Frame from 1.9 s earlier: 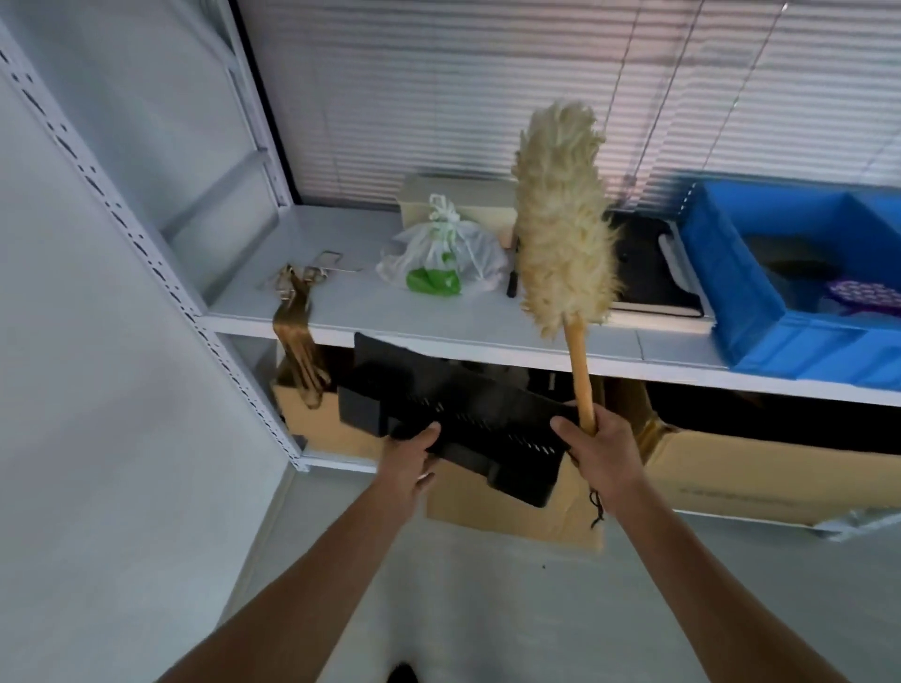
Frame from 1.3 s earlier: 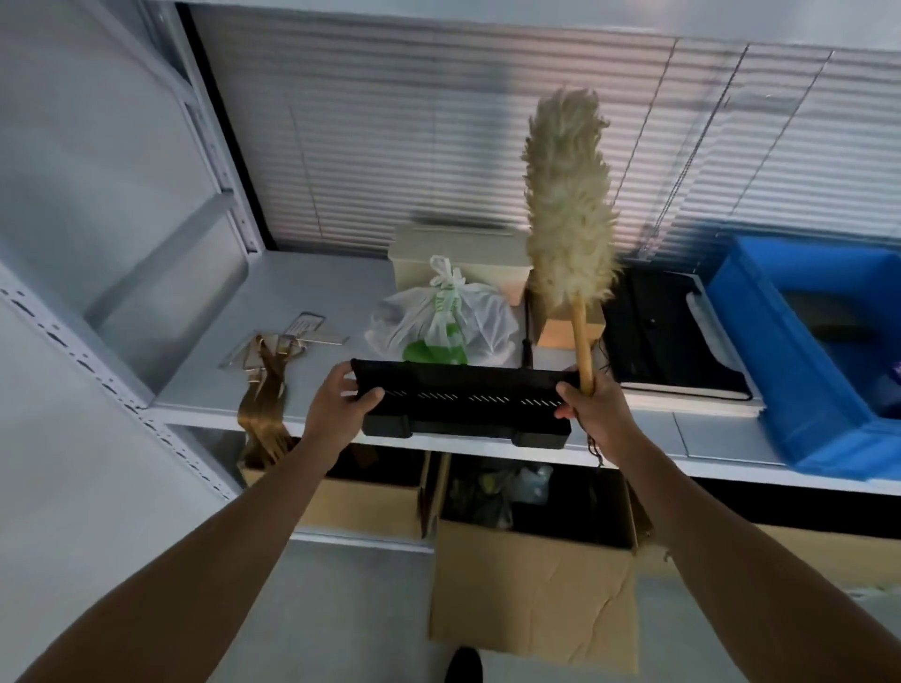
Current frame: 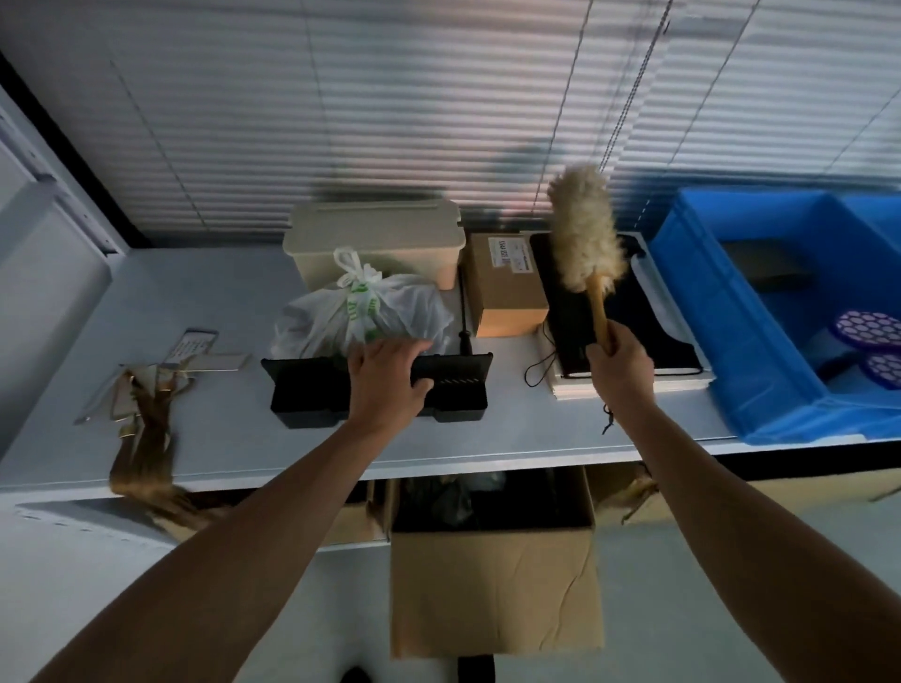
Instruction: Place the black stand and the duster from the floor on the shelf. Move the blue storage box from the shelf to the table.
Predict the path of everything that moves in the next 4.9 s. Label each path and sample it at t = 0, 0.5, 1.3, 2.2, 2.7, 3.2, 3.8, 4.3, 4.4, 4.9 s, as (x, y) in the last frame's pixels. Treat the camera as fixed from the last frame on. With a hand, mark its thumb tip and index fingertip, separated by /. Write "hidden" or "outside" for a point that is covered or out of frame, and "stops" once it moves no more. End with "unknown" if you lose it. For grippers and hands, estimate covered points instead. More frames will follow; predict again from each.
black plastic stand: (377, 389) (367, 382) (364, 385) (365, 380) (381, 371) (381, 371) (381, 371) (381, 371) (381, 371) hidden
fluffy duster with wooden handle: (588, 253) (557, 257) stops
blue storage box with purple filters: (786, 310) (786, 310) (786, 310) (786, 310) (786, 310) (786, 310) (788, 318) (822, 380) (828, 397) (883, 506)
left hand: (429, 382)/(428, 349) (432, 366)/(447, 356) (440, 370)/(443, 347) (465, 370)/(468, 344) (555, 483)/(562, 474) (802, 378)/(756, 381) (793, 367)/(767, 341) (823, 316)/(752, 321) (823, 316)/(751, 300) (890, 316)/(851, 258)
right hand: (593, 344)/(593, 334) (571, 337)/(568, 311) (526, 367)/(553, 315) (582, 349)/(596, 327) (658, 495)/(649, 499) outside outside outside outside outside

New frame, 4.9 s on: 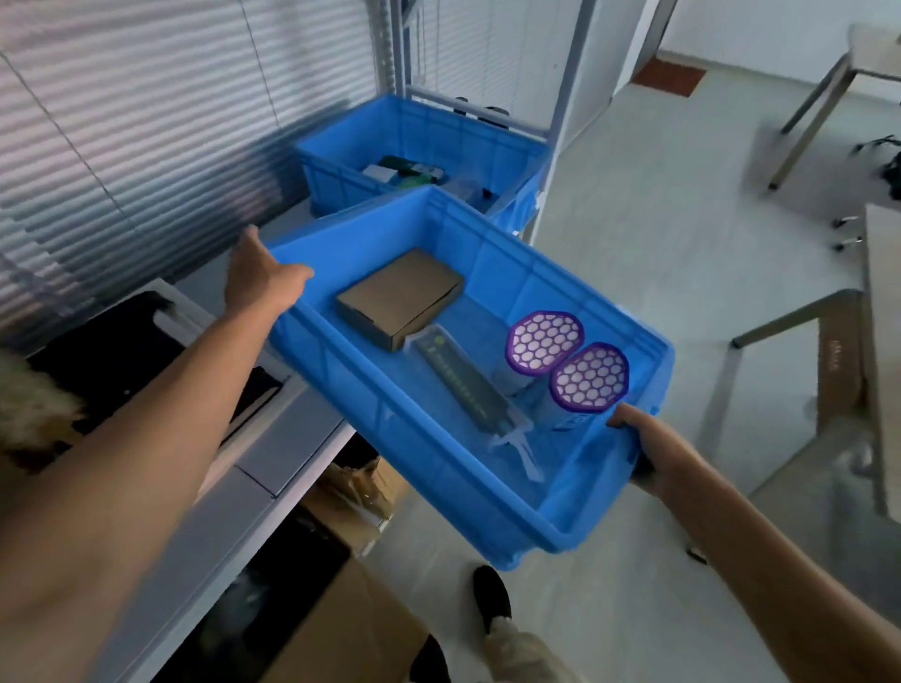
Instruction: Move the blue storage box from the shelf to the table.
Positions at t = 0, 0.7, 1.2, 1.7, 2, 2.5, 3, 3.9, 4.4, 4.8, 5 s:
blue storage box with purple filters: (465, 369) (631, 477) outside outside outside outside outside outside outside outside outside
left hand: (311, 268)/(255, 234) (540, 363)/(532, 359) outside/(888, 522) outside outside outside outside outside outside outside outside
right hand: (606, 425)/(596, 414) outside/(898, 620) outside outside outside outside outside outside outside outside outside

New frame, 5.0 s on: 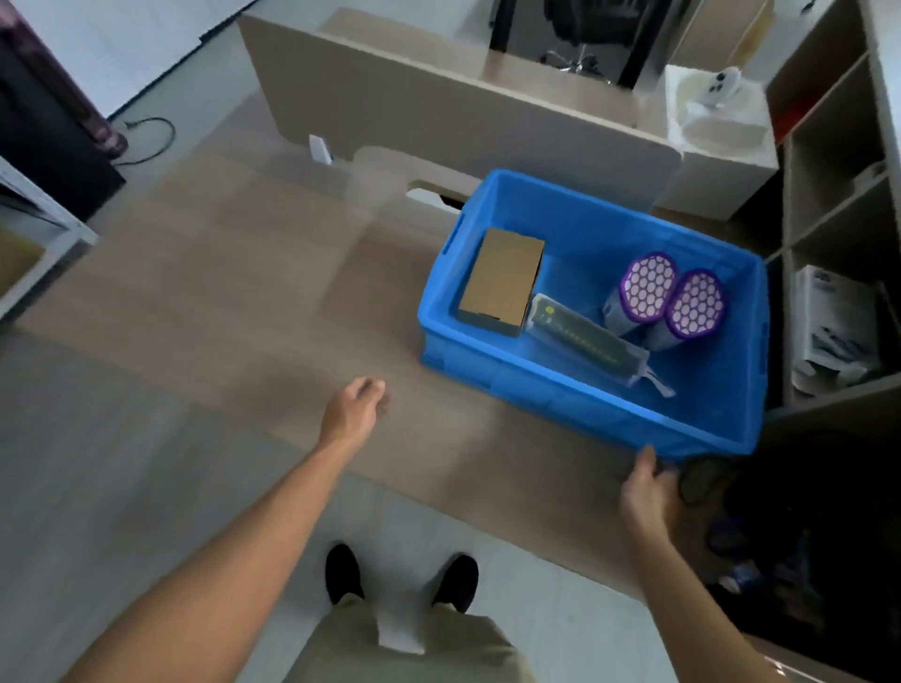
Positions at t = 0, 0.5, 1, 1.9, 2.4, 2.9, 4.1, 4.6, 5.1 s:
blue storage box with green bottle: hidden hidden outside outside outside outside outside outside (81, 243)
left hand: (379, 386)/(385, 396) outside outside outside outside outside outside outside outside
right hand: (649, 452)/(653, 468) (160, 483)/(170, 483) (67, 454)/(70, 456) outside outside outside outside outside outside

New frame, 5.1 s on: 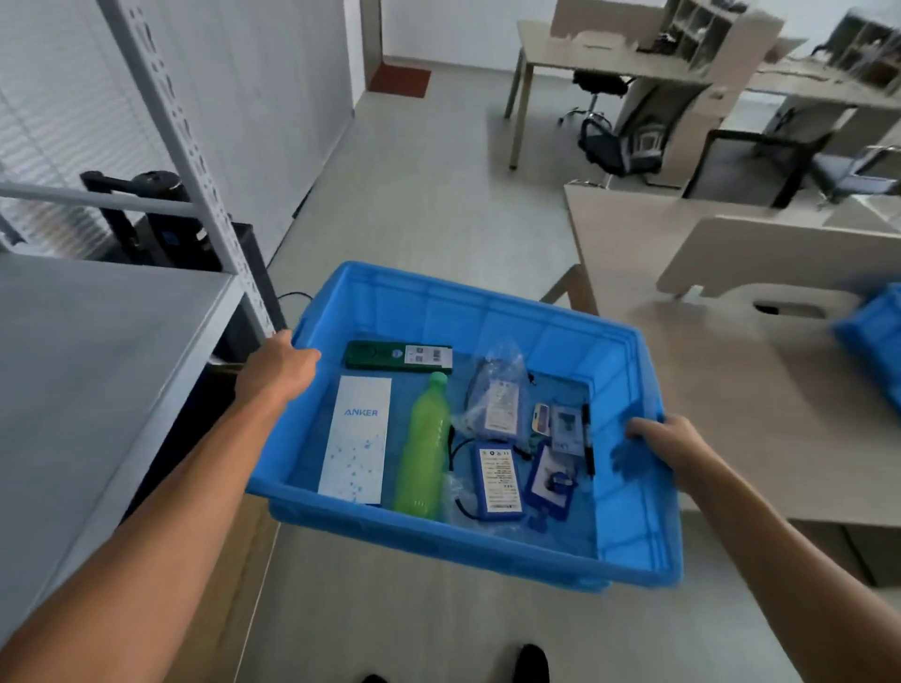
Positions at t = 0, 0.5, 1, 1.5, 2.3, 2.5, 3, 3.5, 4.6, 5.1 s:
blue storage box with green bottle: (467, 425) (772, 441) (839, 392) (862, 339) (864, 321) (872, 320) (867, 317) (867, 316) (869, 334) hidden
left hand: (311, 354)/(304, 352) (592, 351)/(579, 356) (669, 331)/(656, 332) (704, 321)/(691, 318) (731, 337)/(704, 315) (742, 363)/(714, 334) (736, 355)/(713, 330) (734, 352)/(711, 326) (740, 510)/(729, 505) outside
right hand: (628, 434)/(628, 433) outside outside outside outside outside outside outside (838, 392)/(817, 377) outside

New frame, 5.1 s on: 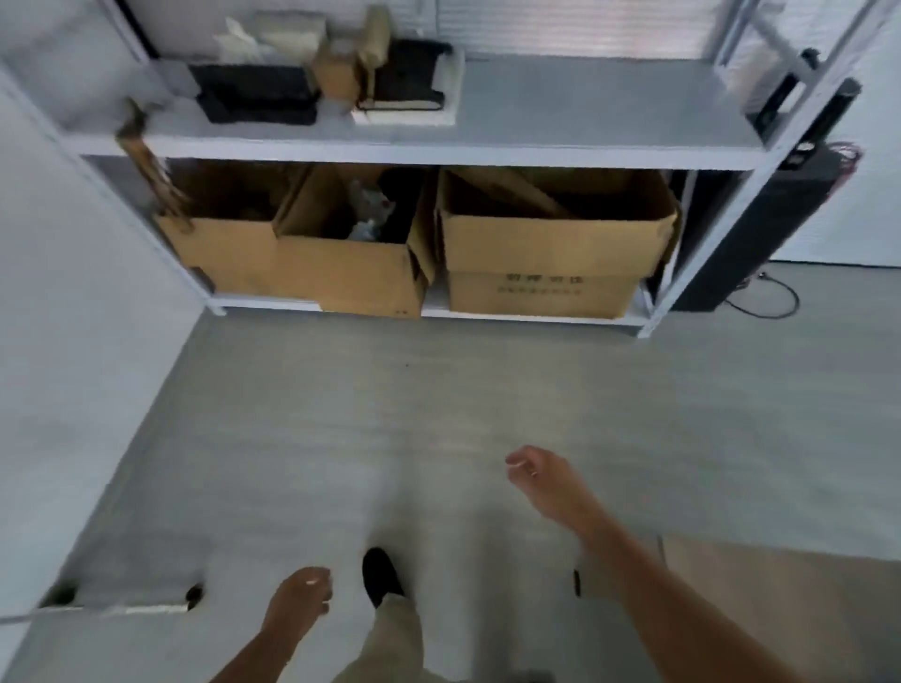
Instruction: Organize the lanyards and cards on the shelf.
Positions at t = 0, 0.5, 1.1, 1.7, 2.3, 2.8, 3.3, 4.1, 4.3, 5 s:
bunch of brown lanyards with cards: (141, 148) (141, 148) (141, 148) (141, 148) (121, 99) (95, 38) (102, 31) (132, 49) (136, 60) (128, 72)
left hand: (329, 584)/(333, 587) (198, 473)/(206, 475) (148, 284)/(156, 285) (53, 205)/(60, 206) (75, 127)/(83, 125) (98, 54)/(102, 48) (70, 44)/(103, 59) (84, 50)/(107, 54) (96, 50)/(110, 45) (93, 32)/(114, 44)
right hand: (511, 475)/(504, 470) (387, 393)/(379, 392) (306, 262)/(310, 269) (123, 152)/(158, 172) (107, 92)/(102, 90) outside outside (159, 15)/(150, 12) (133, 26)/(137, 46) (107, 48)/(114, 47)

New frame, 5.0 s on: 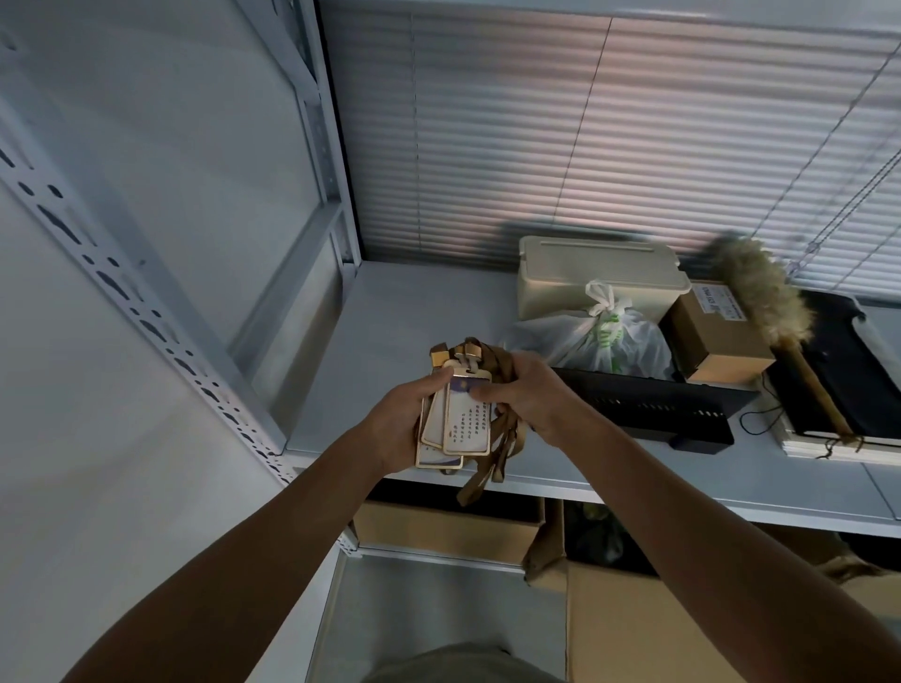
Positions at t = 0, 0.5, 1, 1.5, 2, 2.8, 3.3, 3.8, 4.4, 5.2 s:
bunch of brown lanyards with cards: (467, 408) (462, 415) (463, 408) (460, 422) (465, 412) (477, 397) (503, 397) (503, 401) (450, 328) (441, 320)
left hand: (450, 370)/(477, 384) (479, 406)/(479, 398) (462, 413)/(472, 418) (472, 425)/(485, 431) (457, 428)/(470, 430) (455, 394)/(461, 382) (490, 391)/(508, 420) (497, 413)/(493, 400) (414, 334)/(421, 333) (415, 292)/(416, 289)
right hand: (467, 396)/(468, 382) (460, 402)/(474, 405) (480, 386)/(453, 349) (470, 365)/(471, 377) (465, 426)/(462, 394) (483, 388)/(478, 384) (514, 386)/(511, 378) (479, 382)/(496, 372) (494, 356)/(487, 346) (463, 385)/(461, 371)

